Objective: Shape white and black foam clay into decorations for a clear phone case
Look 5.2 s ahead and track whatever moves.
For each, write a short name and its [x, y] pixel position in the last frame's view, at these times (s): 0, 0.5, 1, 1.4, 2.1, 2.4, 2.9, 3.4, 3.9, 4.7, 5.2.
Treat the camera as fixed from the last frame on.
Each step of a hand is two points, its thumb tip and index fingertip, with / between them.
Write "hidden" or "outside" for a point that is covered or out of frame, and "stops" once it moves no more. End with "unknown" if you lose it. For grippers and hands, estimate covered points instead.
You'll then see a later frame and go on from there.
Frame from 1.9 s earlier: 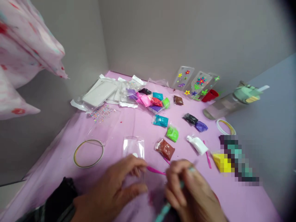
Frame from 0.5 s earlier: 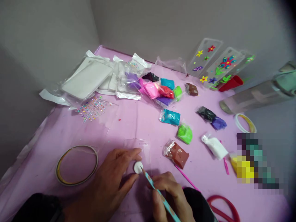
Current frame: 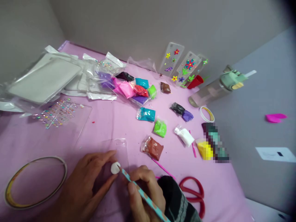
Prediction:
teal patterned pencil: [148, 200] [155, 196] [154, 189] [150, 188] [150, 190] [151, 190] [153, 188] [153, 188] [152, 188] [163, 187] [161, 187]
right hand: [131, 182]/[129, 188] [130, 174]/[130, 178] [129, 172]/[125, 180] [127, 170]/[121, 181] [124, 169]/[117, 180] [124, 171]/[121, 181] [126, 169]/[118, 178] [126, 169]/[118, 178] [125, 168]/[117, 180] [125, 170]/[123, 177] [123, 171]/[120, 176]

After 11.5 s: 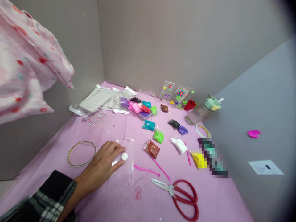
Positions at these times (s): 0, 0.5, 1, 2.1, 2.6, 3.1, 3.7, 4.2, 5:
left hand: [124, 159]/[127, 152] [124, 158]/[125, 154] [125, 157]/[124, 149] [125, 160]/[128, 154] [125, 160]/[129, 155] [129, 162]/[129, 157] [126, 162]/[130, 157] [126, 164]/[131, 159] [128, 161]/[128, 154]

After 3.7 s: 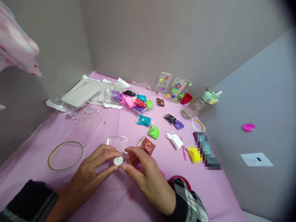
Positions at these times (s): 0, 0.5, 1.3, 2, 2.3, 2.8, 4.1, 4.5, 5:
right hand: [121, 166]/[122, 153] [118, 161]/[118, 164] [119, 160]/[120, 162] [118, 162]/[119, 164] [119, 160]/[120, 162] [133, 152]/[131, 155] unknown

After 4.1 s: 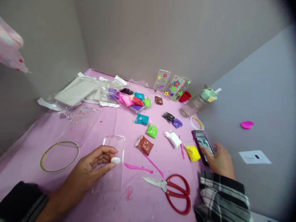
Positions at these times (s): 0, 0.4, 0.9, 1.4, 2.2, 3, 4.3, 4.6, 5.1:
small white foam clay piece: [116, 160] [115, 160] [116, 161] [119, 162] [119, 163] [119, 163] [119, 165] [118, 166] [115, 166]
left hand: [115, 161]/[114, 155] [115, 161]/[114, 155] [117, 162]/[116, 160] [117, 164]/[116, 160] [116, 162]/[116, 161] [117, 166]/[120, 156] [117, 171]/[121, 161] [117, 170]/[122, 160] [117, 170]/[119, 164]

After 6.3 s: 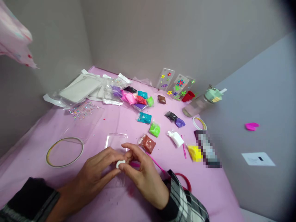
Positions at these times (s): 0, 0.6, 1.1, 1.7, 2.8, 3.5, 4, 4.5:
small white foam clay piece: [121, 164] [121, 164] [122, 163] [122, 164] [137, 160] [145, 151] stops
left hand: [120, 168]/[126, 163] [122, 168]/[124, 163] [120, 167]/[125, 162] [121, 168]/[124, 162] [136, 162]/[142, 160] [142, 154]/[146, 149] [143, 153]/[147, 151] [141, 153]/[147, 151]
right hand: [120, 165]/[120, 146] [147, 148]/[143, 139] [125, 163]/[125, 148] [173, 141]/[169, 134] [136, 163]/[137, 146] [147, 152]/[146, 147] [146, 154]/[148, 150] [148, 155]/[148, 150]

